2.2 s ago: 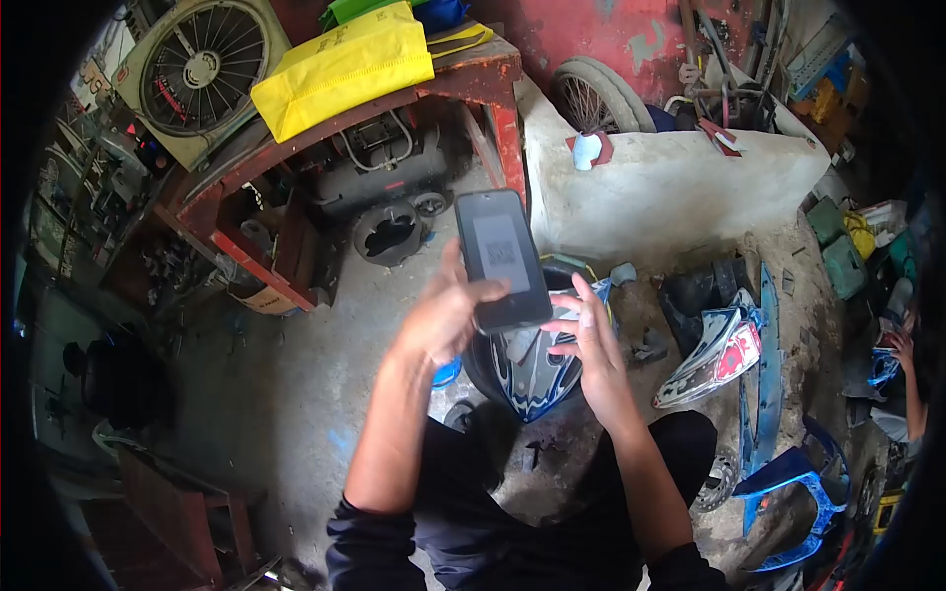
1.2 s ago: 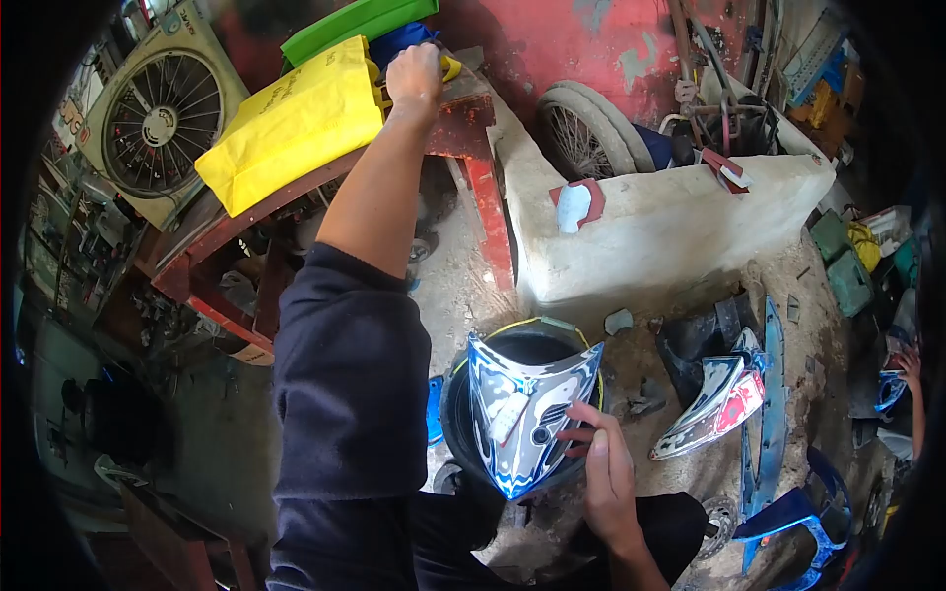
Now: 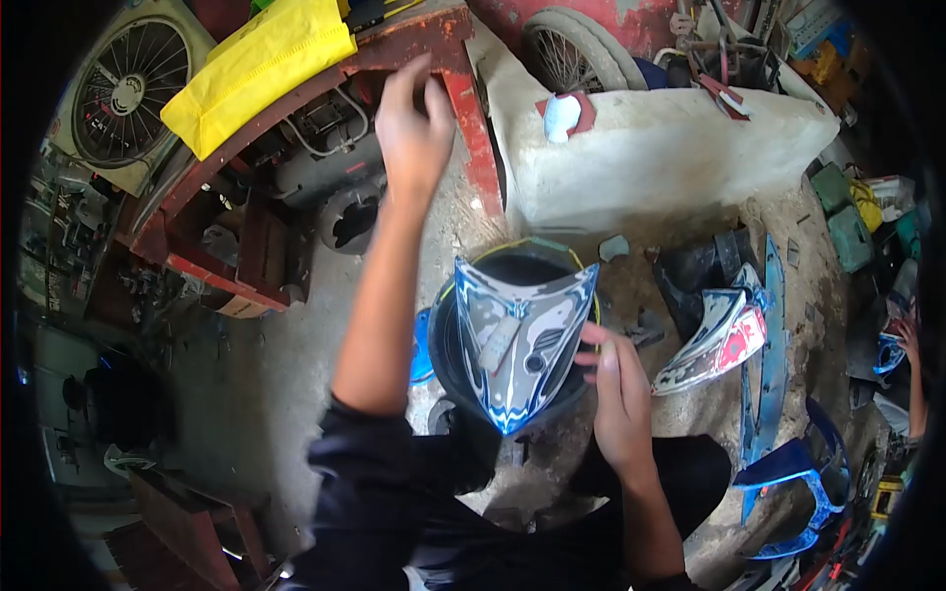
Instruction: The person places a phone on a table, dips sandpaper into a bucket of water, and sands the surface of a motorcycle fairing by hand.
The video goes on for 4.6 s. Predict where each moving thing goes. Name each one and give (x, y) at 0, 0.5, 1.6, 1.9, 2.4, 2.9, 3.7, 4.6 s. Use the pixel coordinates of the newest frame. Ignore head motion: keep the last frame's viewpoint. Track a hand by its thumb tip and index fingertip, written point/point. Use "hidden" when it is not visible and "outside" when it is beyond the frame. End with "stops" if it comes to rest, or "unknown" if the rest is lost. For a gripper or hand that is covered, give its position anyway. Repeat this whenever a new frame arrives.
blue and silver triangular motorcycle fairing: (520, 343) (523, 333) (551, 329) (552, 332) (551, 334) (554, 329) (554, 319) (540, 325)
small piece of sandpaper: (498, 344) (498, 344) (469, 340) (473, 334) (480, 324) (487, 314) (511, 332) (470, 336)
left hand: (433, 82)/(426, 59) (447, 358)/(419, 334) (468, 355)/(463, 342) (487, 340)/(482, 333) (500, 343)/(493, 341) (490, 329)/(484, 313) (532, 350)/(513, 325) (481, 356)/(468, 337)
right hand: (604, 350)/(589, 333) (564, 356)/(588, 341) (597, 348)/(594, 356) (597, 354)/(614, 345) (589, 357)/(609, 343) (556, 362)/(583, 335) (550, 367)/(569, 337) (539, 391)/(560, 359)

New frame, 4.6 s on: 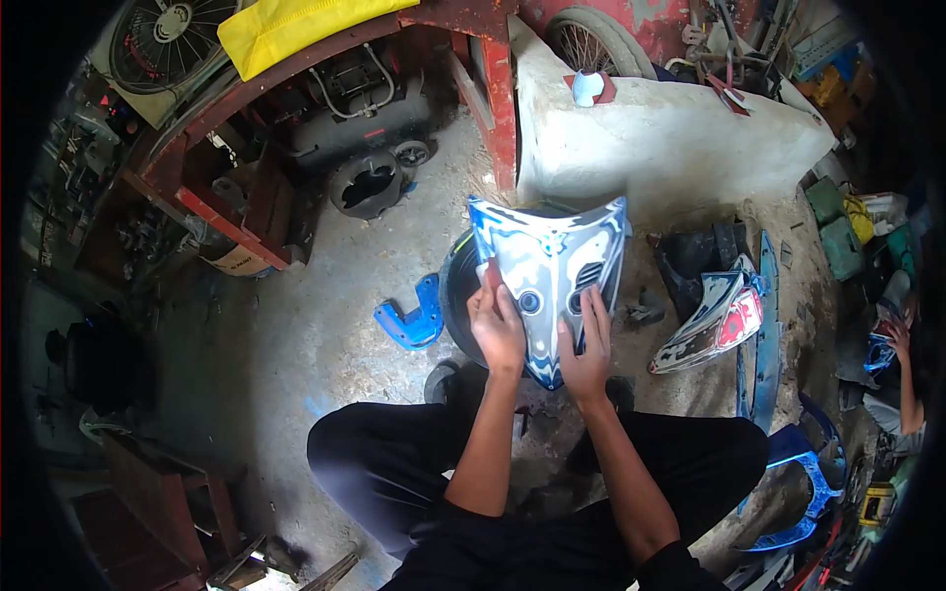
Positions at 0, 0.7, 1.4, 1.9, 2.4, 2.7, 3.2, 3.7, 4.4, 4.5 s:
blue and silver triangular motorcycle fairing: (551, 284) (534, 300) stops
small piece of sandpaper: (489, 276) (481, 302) (500, 278) (482, 261) (494, 289) (474, 257) (480, 275) (496, 297) (471, 251) (477, 269)
left hand: (503, 290)/(490, 272) (500, 311)/(486, 293) (527, 294)/(502, 269) (513, 264)/(480, 251) (528, 295)/(490, 280) (506, 263)/(472, 251) (510, 275)/(473, 264) (529, 307)/(496, 289) (498, 257)/(469, 246) (507, 273)/(477, 258)
right hand: (560, 326)/(583, 294) (547, 328)/(567, 297) stops

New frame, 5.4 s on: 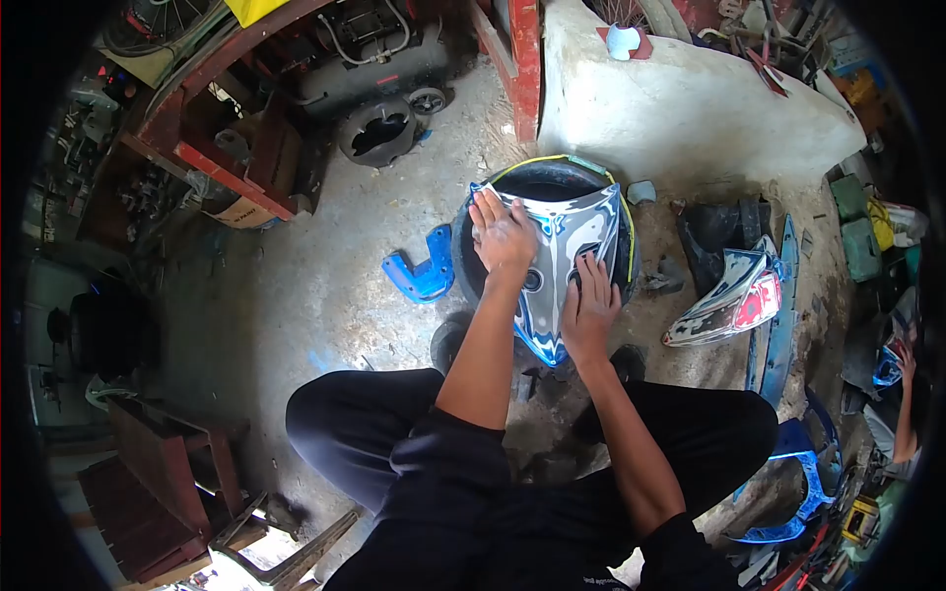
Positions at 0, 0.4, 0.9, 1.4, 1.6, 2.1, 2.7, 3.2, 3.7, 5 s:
blue and silver triangular motorcycle fairing: (553, 262) (555, 266) (553, 267) (560, 284) (557, 278) (553, 271) (556, 269) (556, 265) stops
small piece of sandpaper: (489, 199) (489, 201) (486, 199) (496, 221) (510, 239) (486, 220) (498, 211) (503, 232) (507, 239) (519, 253)
left hand: (516, 201)/(482, 189) (517, 204)/(482, 194) (512, 201)/(481, 190) (522, 233)/(493, 213) (540, 257)/(511, 232) (508, 228)/(483, 209) (532, 223)/(496, 205) (542, 243)/(502, 223) (545, 242)/(500, 225) (547, 273)/(519, 246)
right hand: (572, 289)/(578, 261) (475, 485)/(487, 444) (467, 520)/(458, 500) (568, 283)/(580, 257) (564, 273)/(578, 243) (573, 263)/(579, 233) (578, 264)/(581, 237) stops

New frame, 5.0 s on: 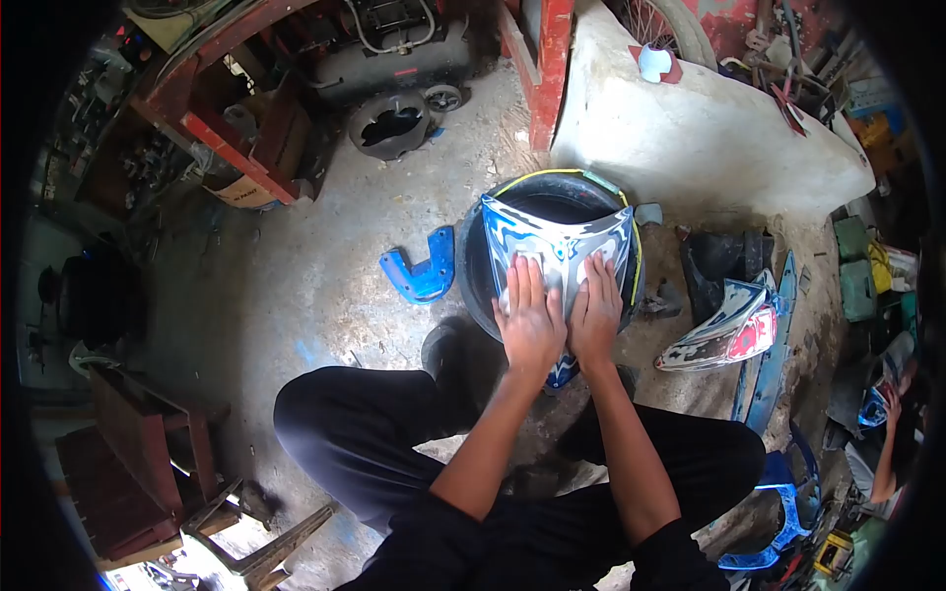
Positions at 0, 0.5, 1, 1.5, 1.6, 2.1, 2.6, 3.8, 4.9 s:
small piece of sandpaper: (526, 266) (540, 267) (532, 260) (524, 254) (505, 226) (499, 223) (507, 215) (556, 246) (566, 275)

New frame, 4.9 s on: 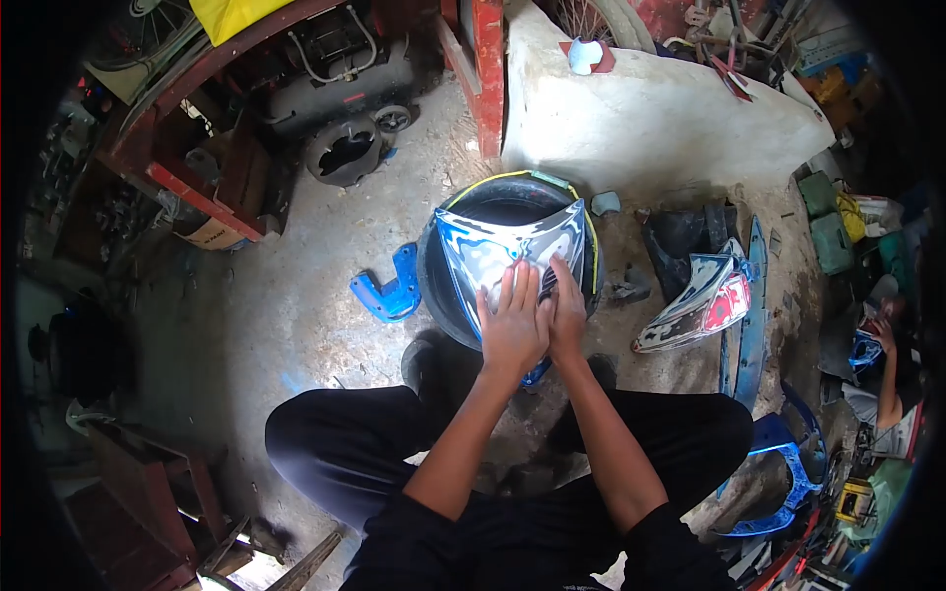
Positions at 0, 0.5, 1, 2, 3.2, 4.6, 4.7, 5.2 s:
small piece of sandpaper: (522, 273) (519, 266) (507, 242) (523, 274) (532, 278) (535, 279) (536, 267) (578, 248)
left hand: (543, 299)/(529, 265) (548, 296)/(522, 262) (542, 267)/(507, 237) (535, 297)/(524, 272) (472, 291)/(445, 275) (463, 287)/(444, 275) stops
right hand: (551, 287)/(555, 262) (548, 287)/(556, 262) (548, 286)/(554, 261) (535, 298)/(535, 273) (502, 319)/(528, 275) (515, 304)/(526, 269) (517, 293)/(532, 259) (556, 254)/(572, 232)

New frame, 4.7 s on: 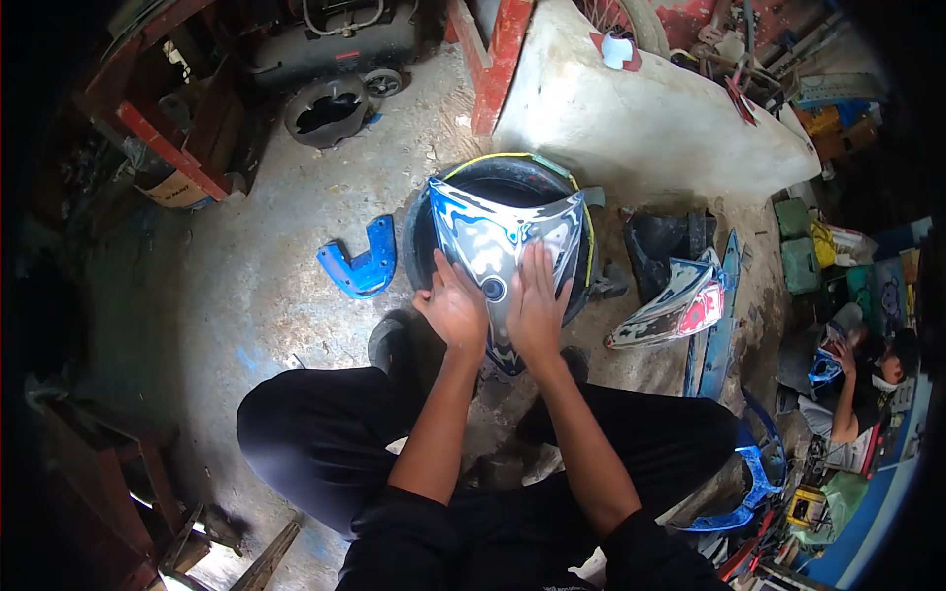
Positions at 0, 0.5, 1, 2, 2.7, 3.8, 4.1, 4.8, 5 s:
small piece of sandpaper: (538, 254) (578, 240) (581, 234) (583, 214) (586, 221) (588, 211) (586, 219) (586, 234) (589, 225)
right hand: (516, 279)/(533, 245) (556, 242)/(572, 222) (559, 241)/(572, 223) (572, 215)/(579, 205) (565, 220)/(575, 204) (566, 211)/(578, 194) (560, 218)/(577, 202) (563, 234)/(573, 218) (567, 225)/(578, 210)

